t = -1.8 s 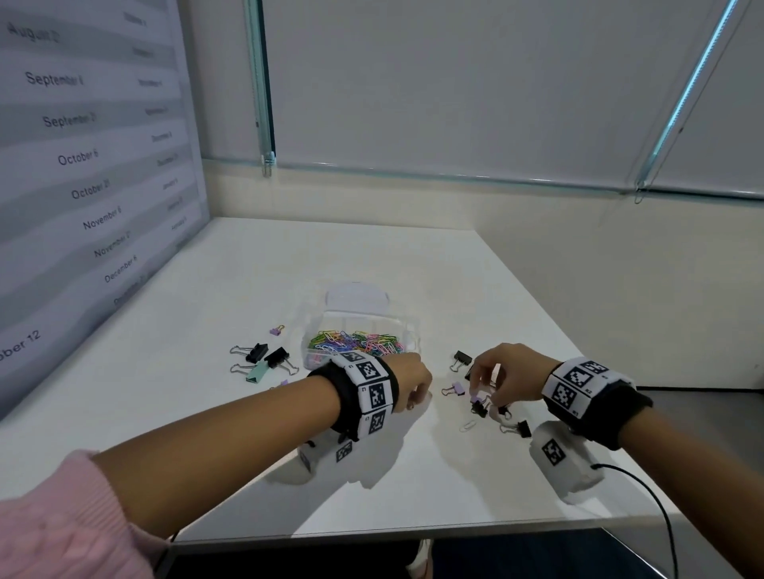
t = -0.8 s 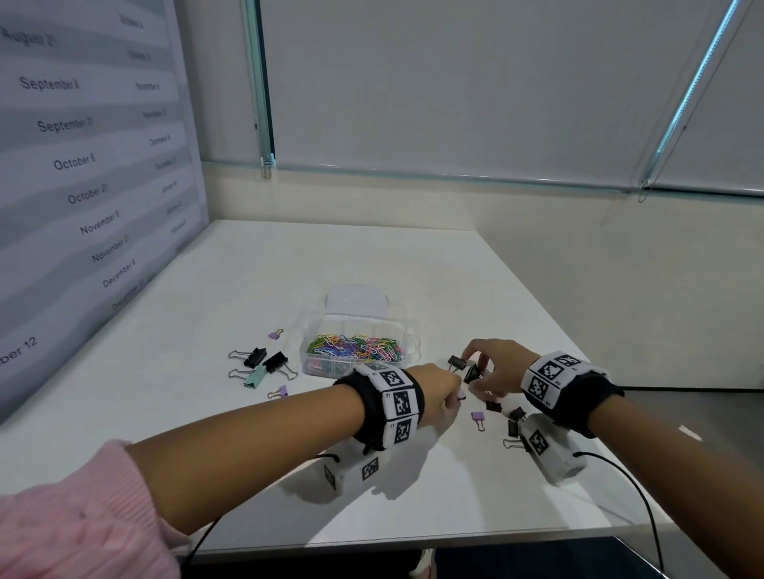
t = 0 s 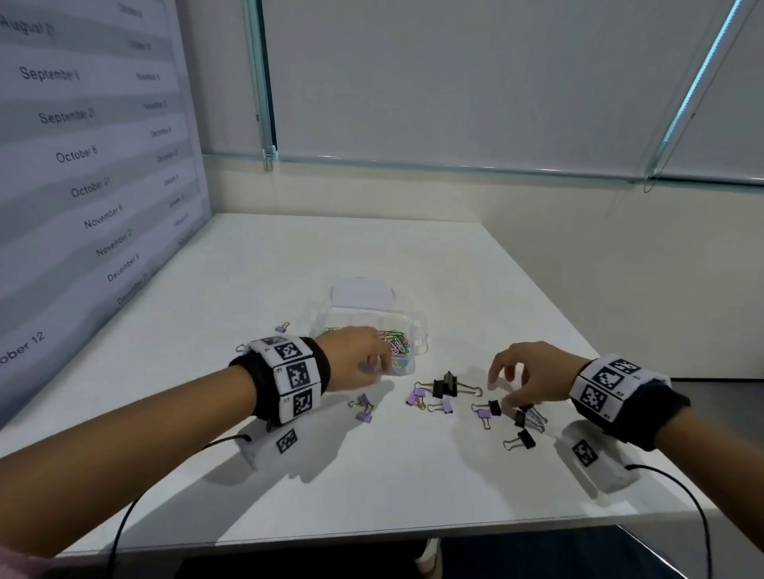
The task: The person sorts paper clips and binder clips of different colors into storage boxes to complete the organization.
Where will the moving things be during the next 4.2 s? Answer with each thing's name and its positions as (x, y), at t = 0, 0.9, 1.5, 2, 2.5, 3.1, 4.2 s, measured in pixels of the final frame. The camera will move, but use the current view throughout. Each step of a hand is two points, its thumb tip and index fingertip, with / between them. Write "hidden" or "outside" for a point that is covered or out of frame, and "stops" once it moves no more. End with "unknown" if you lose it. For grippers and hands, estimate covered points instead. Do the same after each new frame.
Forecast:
mint green binder clip: (261, 370) (261, 370) (261, 370) (261, 370) (261, 370) (311, 446) (308, 461)
large black binder clip: (283, 355) (283, 355) (297, 367) (334, 395) (334, 395) (339, 403) (327, 340)
large black binder clip: hidden hidden (282, 357) (338, 311) stops
black binder clip: (450, 381) (450, 381) (450, 381) (414, 371) (395, 398) (363, 396) (371, 304)
small black binder clip: (525, 439) (525, 439) (480, 422) (418, 407) (413, 415) (414, 430) (427, 425)
small purple binder clip: (282, 327) hidden hidden (281, 331) (286, 354) hidden hidden
small purple binder clip: (415, 395) (415, 395) (415, 395) (415, 395) (415, 395) (358, 421) (360, 433)
left hand: (378, 372)/(388, 368) (282, 342)/(285, 332) (292, 385)/(293, 356) (291, 354)/(293, 332) (292, 362)/(302, 347) (347, 432)/(350, 389) (332, 349)/(338, 347)
right hand: (501, 403)/(491, 387) (472, 391)/(470, 381) (480, 442)/(461, 412) (425, 375)/(415, 360) (411, 415)/(398, 378) (369, 424)/(354, 396) (383, 298)/(375, 294)

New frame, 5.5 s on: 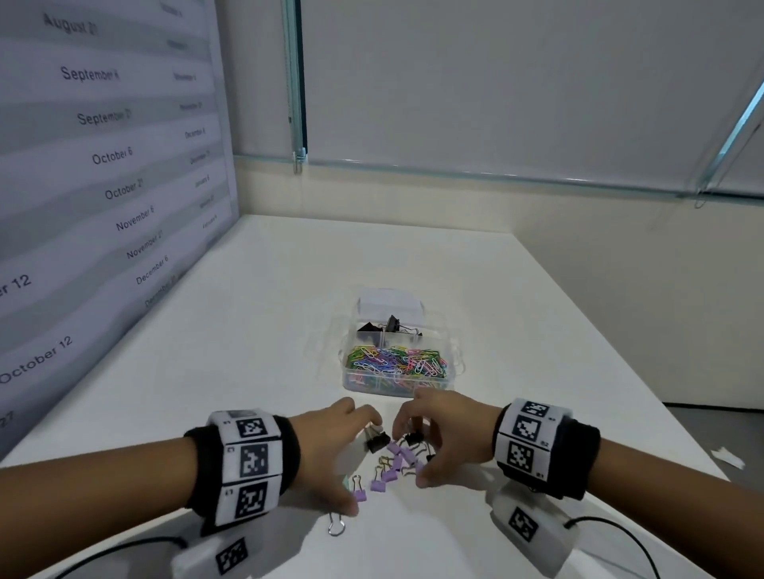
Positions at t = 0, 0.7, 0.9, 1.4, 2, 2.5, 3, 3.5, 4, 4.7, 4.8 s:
mint green binder clip: (335, 518) (347, 461) (349, 447) hidden hidden hidden (393, 336) stops
small black binder clip: (414, 438) (426, 444) (429, 446) (432, 370) (434, 295) (414, 322) stops
small purple binder clip: (377, 484) (377, 484) (377, 484) (380, 464) (361, 451) stops
small purple binder clip: (441, 485) (441, 485) (441, 485) (430, 456) hidden hidden hidden hidden hidden hidden hidden
small purple binder clip: (407, 455) (424, 450) (424, 448) hidden hidden hidden hidden hidden hidden hidden hidden
small purple binder clip: (389, 474) (389, 474) (389, 474) (389, 474) (389, 474) (389, 474) (389, 474) (389, 474) (389, 474) (362, 403) hidden
left hand: (361, 510)/(381, 423) (363, 423)/(373, 437) (372, 416)/(378, 423) (386, 455)/(389, 438) (388, 385)/(391, 383) (400, 301)/(396, 299) (398, 313)/(400, 309) (394, 319)/(395, 316) (388, 317)/(394, 317) (368, 411)/(369, 412) (361, 424)/(362, 422)
right hand: (415, 479)/(392, 432) (441, 436)/(437, 438) (428, 443)/(421, 432) (438, 473)/(425, 462) (425, 309)/(422, 306) (442, 338)/(433, 335) (437, 334)/(435, 338) (439, 337)/(430, 336) (437, 332)/(435, 329) (386, 463)/(364, 425) (381, 503)/(342, 445)

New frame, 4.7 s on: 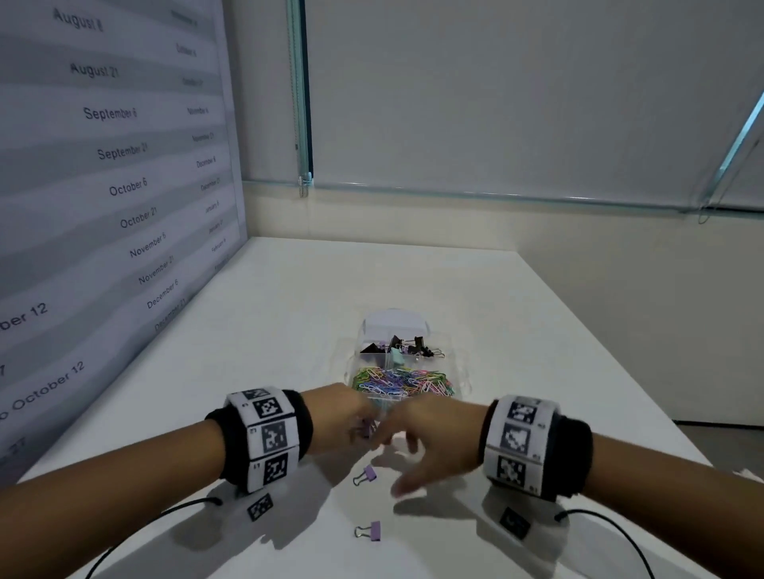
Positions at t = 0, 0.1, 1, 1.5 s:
small purple binder clip: (372, 531) (372, 531) (366, 529) (411, 473)
left hand: (374, 435)/(375, 436) (368, 448)/(368, 446) (383, 341)/(389, 343) (400, 320)/(403, 320)
right hand: (393, 489)/(370, 450) (388, 532)/(349, 471) (373, 522)/(357, 523) (413, 484)/(400, 481)

